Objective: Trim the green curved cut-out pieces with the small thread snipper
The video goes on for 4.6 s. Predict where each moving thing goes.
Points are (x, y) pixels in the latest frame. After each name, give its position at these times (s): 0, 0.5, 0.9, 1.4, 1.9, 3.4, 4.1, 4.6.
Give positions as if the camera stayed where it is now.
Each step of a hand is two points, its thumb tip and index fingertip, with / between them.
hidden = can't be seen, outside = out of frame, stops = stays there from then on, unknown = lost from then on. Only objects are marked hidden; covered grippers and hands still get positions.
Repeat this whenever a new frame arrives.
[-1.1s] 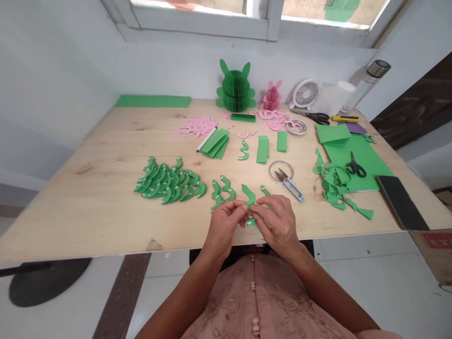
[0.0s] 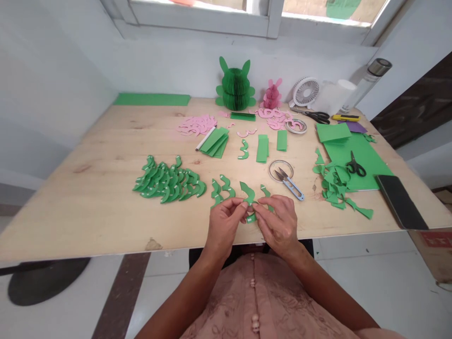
green wavy layered paper cut-out: (249, 202) (250, 201) (252, 202) (250, 202) (250, 204) (258, 205) (263, 215) (265, 217)
left hand: (249, 204)/(249, 208) (251, 205)/(251, 209) (252, 206)/(252, 210) (249, 205)/(249, 208) (247, 204)/(247, 207) (258, 210)/(258, 214) (259, 216)/(259, 222) (260, 218)/(260, 225)
right hand: (260, 215)/(252, 208) (261, 208)/(257, 207) (260, 208)/(257, 209) (261, 210)/(258, 213) (273, 201)/(271, 203) (261, 210)/(262, 212) (263, 203)/(265, 213) (263, 200)/(264, 210)

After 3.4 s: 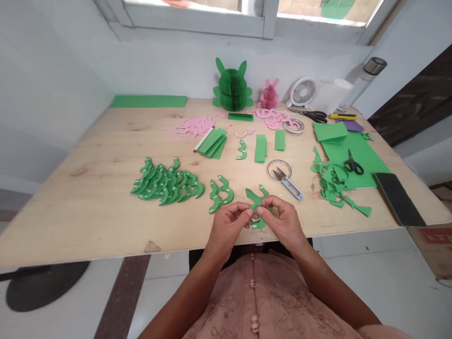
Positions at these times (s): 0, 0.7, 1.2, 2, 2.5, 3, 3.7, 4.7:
green wavy layered paper cut-out: (256, 205) (262, 215) (263, 216) (262, 217) (255, 208) (259, 199) (257, 196) (254, 198)
left hand: (256, 210)/(256, 214) (257, 216)/(257, 222) (258, 218)/(258, 225) (259, 219)/(260, 225) (251, 207)/(250, 213) (248, 208)/(245, 198) (255, 215)/(257, 210) (246, 212)/(248, 207)
right hand: (259, 210)/(260, 211) (261, 203)/(263, 213) (261, 200)/(262, 209) (267, 200)/(264, 202) (261, 208)/(259, 210) (263, 202)/(263, 208) (262, 201)/(260, 204) (259, 207)/(258, 207)

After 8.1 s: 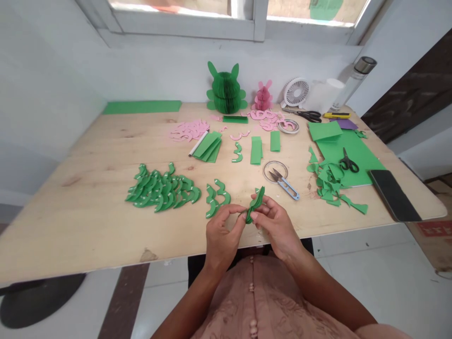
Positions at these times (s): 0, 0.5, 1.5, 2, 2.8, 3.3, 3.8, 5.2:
left hand: (244, 215)/(245, 212) (240, 209)/(238, 207) (243, 211)/(240, 208) (252, 221)/(247, 208) (250, 217)/(245, 204) (249, 211)/(239, 197) stops
right hand: (251, 214)/(253, 198) (252, 214)/(252, 202) (256, 213)/(255, 203) (258, 211)/(257, 201) (258, 206)/(256, 201) (263, 204)/(263, 197) (256, 213)/(252, 214) (261, 212)/(254, 210)

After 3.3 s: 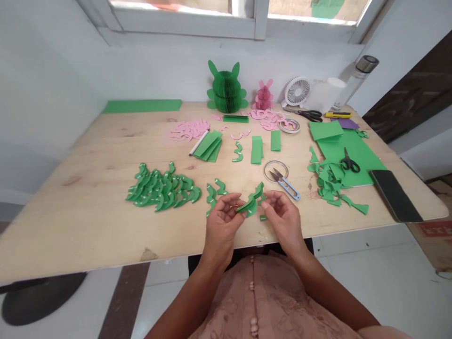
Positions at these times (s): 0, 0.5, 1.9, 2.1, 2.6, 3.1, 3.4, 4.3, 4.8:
right hand: (264, 204)/(263, 197) (256, 213)/(253, 214) (261, 212)/(254, 210) (261, 212)/(254, 208) (257, 213)/(253, 213) (259, 211)/(254, 212) (258, 213)/(253, 213) (256, 210)/(255, 215) (259, 208)/(256, 213)

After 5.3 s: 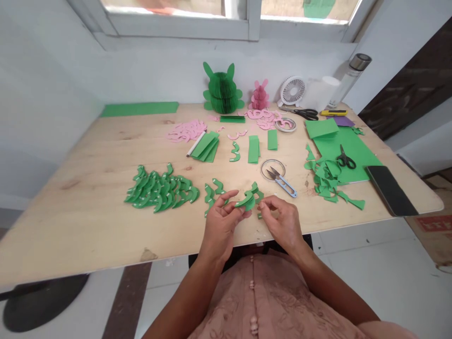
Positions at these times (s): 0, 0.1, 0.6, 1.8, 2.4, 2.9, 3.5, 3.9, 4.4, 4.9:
green wavy layered paper cut-out: (249, 199) (248, 198) (250, 197) (256, 197) stops
left hand: (247, 206)/(237, 192) (246, 206)/(236, 193) (248, 205)/(238, 192) (255, 211)/(245, 194) (247, 209)/(239, 196) (244, 211)/(236, 199) (242, 215)/(241, 207) (245, 218)/(249, 210) stops
right hand: (264, 205)/(259, 209) (268, 205)/(263, 211) (273, 205)/(272, 212) (255, 208)/(259, 214) (255, 206)/(260, 213) (251, 211)/(254, 215) (251, 209)/(252, 212) (252, 209)/(251, 210) (251, 209)/(251, 210) (251, 209)/(251, 214)

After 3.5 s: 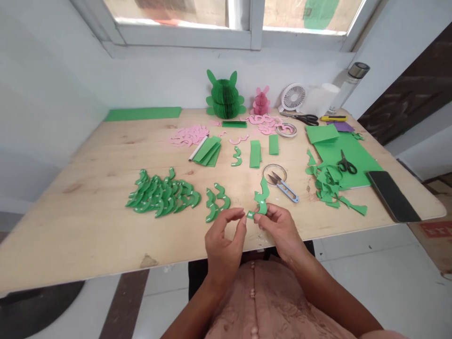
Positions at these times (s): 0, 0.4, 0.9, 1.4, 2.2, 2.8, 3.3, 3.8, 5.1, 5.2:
left hand: (245, 221)/(243, 212) (247, 223)/(252, 216) (247, 220)/(252, 217) (246, 220)/(252, 216) (246, 224)/(253, 220) (247, 224)/(252, 222) (244, 223)/(248, 221) (243, 223)/(246, 220) stops

